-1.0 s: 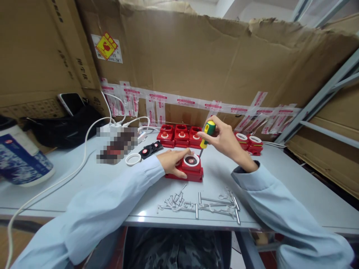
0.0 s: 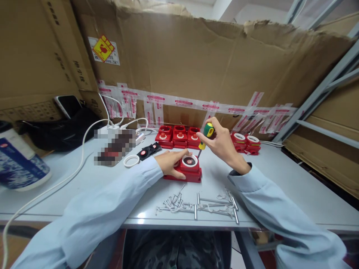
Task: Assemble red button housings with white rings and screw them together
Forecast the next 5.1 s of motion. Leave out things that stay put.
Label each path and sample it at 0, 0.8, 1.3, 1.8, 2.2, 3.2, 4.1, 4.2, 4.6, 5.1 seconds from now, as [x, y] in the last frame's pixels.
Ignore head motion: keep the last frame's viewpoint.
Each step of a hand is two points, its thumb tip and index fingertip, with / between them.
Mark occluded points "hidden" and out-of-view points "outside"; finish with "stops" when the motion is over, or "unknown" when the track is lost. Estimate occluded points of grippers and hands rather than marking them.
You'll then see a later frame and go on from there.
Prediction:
green and yellow screwdriver: [205, 137] [202, 136] [204, 135] [205, 136] [204, 137] [202, 166] [226, 152] [225, 152] [212, 150] [206, 147]
right hand: [201, 134]/[203, 126] [201, 137]/[198, 123] [199, 132]/[202, 126] [201, 132]/[206, 130] [200, 130]/[204, 130] [198, 159]/[204, 158] [224, 142]/[230, 143] [222, 142]/[229, 143] [207, 143]/[212, 139] [202, 141]/[201, 131]

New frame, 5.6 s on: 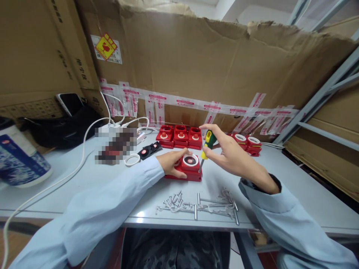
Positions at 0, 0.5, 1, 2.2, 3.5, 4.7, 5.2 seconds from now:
right hand: [205, 146]/[200, 130] [203, 150]/[198, 136] [205, 148]/[204, 135] [206, 153]/[205, 140] [203, 148]/[203, 133] [202, 145]/[201, 132] [201, 145]/[209, 141]

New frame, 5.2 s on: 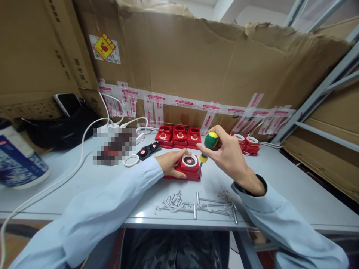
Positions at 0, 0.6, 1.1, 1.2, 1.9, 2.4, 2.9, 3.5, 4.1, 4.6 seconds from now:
green and yellow screwdriver: [208, 148] [206, 138] [208, 134] [212, 132] [188, 166] [187, 167] [203, 136] [197, 138] [184, 139] [183, 137]
red button housing with white ring: [184, 168] [185, 163] [184, 163] [185, 163] [186, 167] [185, 167] [192, 172] stops
silver screw: hidden hidden hidden hidden hidden [176, 193] [177, 159] stops
left hand: [186, 178]/[191, 156] [186, 176]/[189, 147] [180, 178]/[189, 147] [183, 177]/[189, 148] [178, 176]/[181, 156] [178, 175]/[181, 158] [182, 184]/[183, 160] [183, 185]/[181, 157] [183, 185]/[181, 159] [185, 161]/[182, 142]
right hand: [201, 146]/[209, 141] [203, 134]/[207, 130] [204, 128]/[209, 125] [207, 127]/[213, 124] [184, 160]/[189, 155] [182, 161]/[187, 155] [200, 126]/[207, 125] [193, 130]/[200, 128] [180, 132]/[182, 125] [175, 130]/[182, 130]

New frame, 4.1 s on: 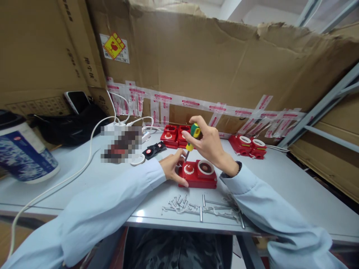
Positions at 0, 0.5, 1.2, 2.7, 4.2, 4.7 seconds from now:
left hand: [189, 186]/[187, 160] [192, 162]/[188, 143] [193, 144]/[186, 132] [197, 148]/[189, 130] [196, 147]/[191, 142] [197, 149]/[190, 143]
right hand: [187, 133]/[189, 126] [183, 131]/[189, 131] [189, 134]/[186, 124] [187, 134]/[190, 129] [183, 132]/[192, 131] [189, 130]/[197, 130]

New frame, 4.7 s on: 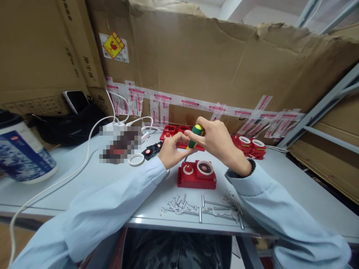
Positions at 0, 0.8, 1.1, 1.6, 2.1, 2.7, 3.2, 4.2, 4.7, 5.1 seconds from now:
green and yellow screwdriver: [193, 139] [188, 138] [190, 139] [189, 138] [199, 164] [199, 165] [204, 148] [201, 150] [187, 150] [190, 150]
silver screw: hidden hidden hidden hidden hidden [185, 196] [183, 174] stops
left hand: [197, 149]/[190, 143] [194, 148]/[190, 143] [180, 186]/[192, 155] [185, 185]/[189, 160] [187, 185]/[189, 164] [186, 184]/[189, 163] [186, 186]/[188, 164] [186, 186]/[188, 164] [186, 187]/[193, 163] unknown
right hand: [189, 130]/[196, 130] [181, 134]/[188, 130] [188, 136]/[186, 130] [183, 135]/[187, 129] [196, 154]/[198, 149] [195, 160]/[198, 153] [201, 144]/[206, 136] [197, 144]/[202, 138] [180, 142]/[184, 138] [181, 140]/[196, 139]

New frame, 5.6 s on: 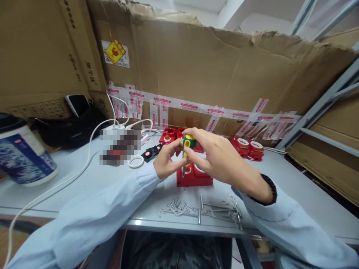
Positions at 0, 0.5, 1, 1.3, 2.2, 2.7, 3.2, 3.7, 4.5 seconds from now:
left hand: [195, 159]/[189, 153] [194, 162]/[189, 160] [191, 158]/[185, 158] [192, 155]/[184, 153] [193, 159]/[188, 157] [194, 159]/[188, 155] [190, 160]/[184, 148] [190, 159]/[184, 156] [192, 160]/[184, 156]
right hand: [185, 149]/[185, 138] [186, 148]/[183, 140] [184, 144]/[187, 139] [180, 138]/[192, 137] [184, 142]/[192, 141] [183, 140]/[195, 141] [183, 142]/[189, 139] [184, 144]/[186, 139] [184, 141]/[192, 142]

